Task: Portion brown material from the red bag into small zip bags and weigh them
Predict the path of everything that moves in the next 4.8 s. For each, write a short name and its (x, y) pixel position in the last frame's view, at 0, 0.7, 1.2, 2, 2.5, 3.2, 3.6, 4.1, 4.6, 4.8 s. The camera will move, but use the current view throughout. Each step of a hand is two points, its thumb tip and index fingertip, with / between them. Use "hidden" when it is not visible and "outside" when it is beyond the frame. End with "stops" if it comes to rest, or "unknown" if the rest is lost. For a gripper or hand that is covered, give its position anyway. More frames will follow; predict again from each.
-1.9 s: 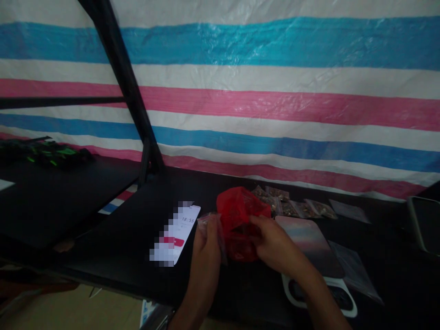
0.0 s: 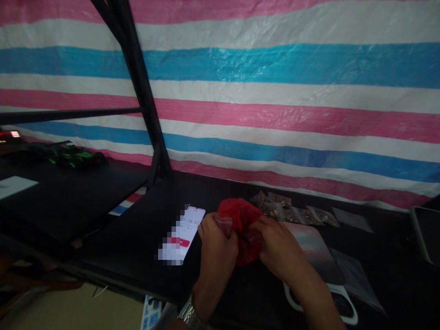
small clear zip bag: (223, 225) (216, 223) (221, 222) (227, 228) (242, 232) (235, 230) (219, 230) (233, 269) (223, 246) (220, 240)
small clear plastic scoop cup: hidden hidden hidden (254, 229) (246, 225) (241, 223) (260, 221) (252, 257) (256, 236) (256, 236)
red plastic bag: (241, 230) (241, 234) (245, 233) (251, 236) (251, 236) (251, 236) (251, 236) (251, 236) (251, 236) (257, 235)
left hand: (228, 228)/(221, 217) (224, 222)/(225, 217) (228, 219)/(228, 212) (232, 221)/(231, 212) (244, 232)/(243, 216) (243, 232)/(241, 210) (218, 215)/(218, 212) (247, 263)/(231, 254) (236, 247)/(223, 235) (232, 242)/(223, 231)
right hand: (266, 244)/(246, 233) (257, 240)/(247, 227) (262, 244)/(249, 230) (260, 240)/(249, 225) (258, 235)/(237, 225) (263, 237)/(231, 221) (266, 225)/(250, 214) (265, 270)/(246, 261) (268, 240)/(250, 232) (270, 243)/(252, 234)

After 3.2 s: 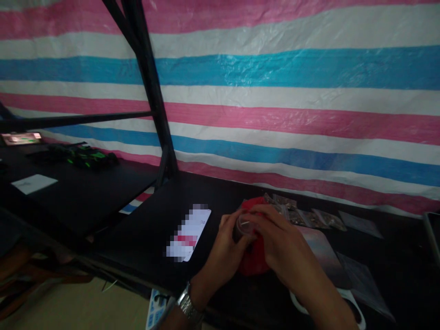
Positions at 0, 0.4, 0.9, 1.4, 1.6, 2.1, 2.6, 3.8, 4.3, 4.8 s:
small clear zip bag: (241, 230) (225, 229) (238, 268) (228, 245) (225, 239) (234, 239) (226, 232) (245, 237) (235, 239) (229, 233)
small clear plastic scoop cup: (246, 223) (265, 221) (258, 256) (261, 237) (261, 236) (266, 240) (266, 240) (251, 227) (266, 241) (265, 237)
red plastic bag: (256, 236) (256, 236) (256, 236) (256, 236) (262, 235) (268, 239) (266, 238) (268, 235) (268, 235) (264, 235)
left hand: (248, 232)/(247, 211) (224, 214)/(224, 211) (252, 263)/(236, 253) (242, 247)/(229, 235) (238, 241)/(228, 231) (247, 246)/(239, 235) (244, 236)/(231, 227) (253, 234)/(252, 226) (245, 243)/(238, 232) (238, 237)/(233, 233)
right hand: (268, 238)/(237, 220) (272, 226)/(256, 215) (270, 270)/(251, 260) (273, 241)/(255, 232) (275, 244)/(257, 235) (281, 253)/(262, 238) (263, 252)/(253, 240) (268, 234)/(242, 223) (279, 253)/(258, 237) (277, 246)/(260, 234)

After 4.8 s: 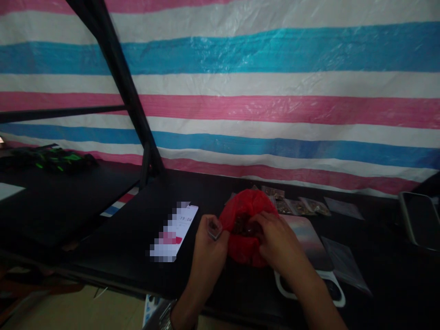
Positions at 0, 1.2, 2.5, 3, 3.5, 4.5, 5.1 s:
small clear zip bag: (214, 229) (222, 230) (231, 226) (218, 228) (215, 226) (210, 223) (208, 225)
small clear plastic scoop cup: (252, 229) (247, 220) (246, 213) (251, 236) (251, 226) (250, 228) (244, 228)
left hand: (223, 232)/(217, 228) (231, 231)/(229, 226) (240, 231)/(238, 216) (232, 221)/(218, 218) (226, 226)/(223, 223) (226, 222)/(220, 219) (218, 223)/(217, 218)
right hand: (264, 237)/(247, 227) (249, 226)/(240, 214) (260, 218)/(239, 206) (260, 240)/(235, 238) (260, 230)/(247, 220) (255, 235)/(244, 226) (255, 237)/(245, 227)

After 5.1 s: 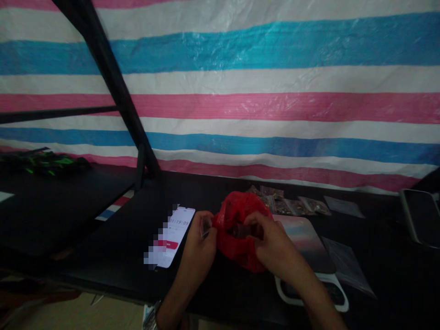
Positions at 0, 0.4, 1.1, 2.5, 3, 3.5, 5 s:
small clear zip bag: (205, 229) (199, 232) (206, 226) (199, 224) (239, 229) (301, 239) (298, 240)
small clear plastic scoop cup: (243, 231) (241, 230) (252, 227) (249, 227) (256, 228) (267, 229) (267, 229)
left hand: (215, 226)/(215, 221) (215, 228)/(213, 221) (216, 224)/(216, 217) (215, 213)/(203, 207) unknown
right hand: (254, 239)/(243, 229) (249, 242)/(235, 228) (252, 236)/(245, 224) (255, 229)/(249, 220) (258, 234)/(253, 234) (311, 220)/(306, 223) (304, 217)/(299, 220)

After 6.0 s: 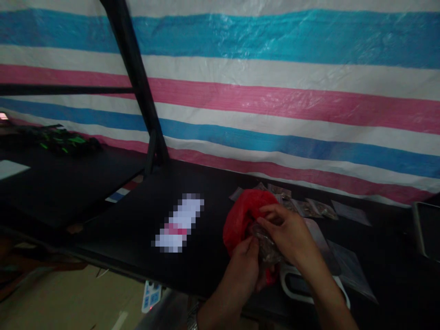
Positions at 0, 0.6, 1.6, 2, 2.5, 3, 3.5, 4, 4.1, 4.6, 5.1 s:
small clear zip bag: (265, 244) (268, 248) (265, 232) (297, 236) (297, 237) (297, 237) (301, 236) (273, 242) (268, 247) (263, 245) (263, 241)
left hand: (263, 227)/(268, 248) (267, 230)/(273, 248) (252, 233)/(259, 215) (253, 226)/(257, 211) (250, 232)/(253, 228) (246, 227)/(247, 225) (273, 250)/(281, 247) (271, 236)/(269, 233) (267, 236)/(267, 238) (264, 233)/(266, 236) (255, 236)/(258, 225)
right hand: (260, 217)/(258, 213) (265, 217)/(263, 211) (279, 223)/(278, 211) (315, 223)/(316, 214) (331, 216)/(322, 214) (328, 218)/(318, 215) (318, 222)/(313, 227) (274, 215)/(274, 208) (263, 217)/(263, 212) (257, 218)/(256, 215) (262, 219)/(260, 212)

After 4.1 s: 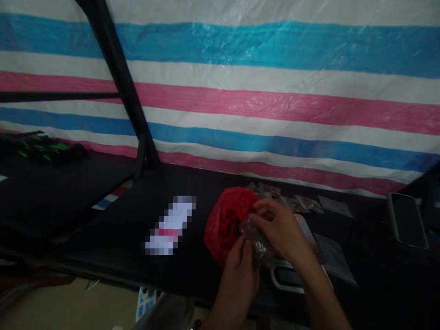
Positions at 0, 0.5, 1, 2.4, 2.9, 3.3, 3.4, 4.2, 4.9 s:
small clear zip bag: (257, 243) (253, 241) (252, 238) (291, 231) (291, 231) (291, 229) (290, 226) (248, 243) (249, 237)
left hand: (255, 233)/(257, 235) (252, 230)/(256, 233) (244, 233)/(248, 223) (263, 264)/(269, 251) (261, 260)/(262, 248) (261, 251)/(266, 241) (259, 240)/(254, 222) (246, 228)/(252, 236) (240, 232)/(245, 222)
right hand: (251, 214)/(252, 210) (246, 216)/(245, 213) (250, 217)/(249, 210) (313, 211)/(307, 213) (307, 214)/(301, 215) (304, 213)/(301, 208) (304, 214)/(302, 207) (243, 216)/(238, 209) (249, 218)/(245, 207)

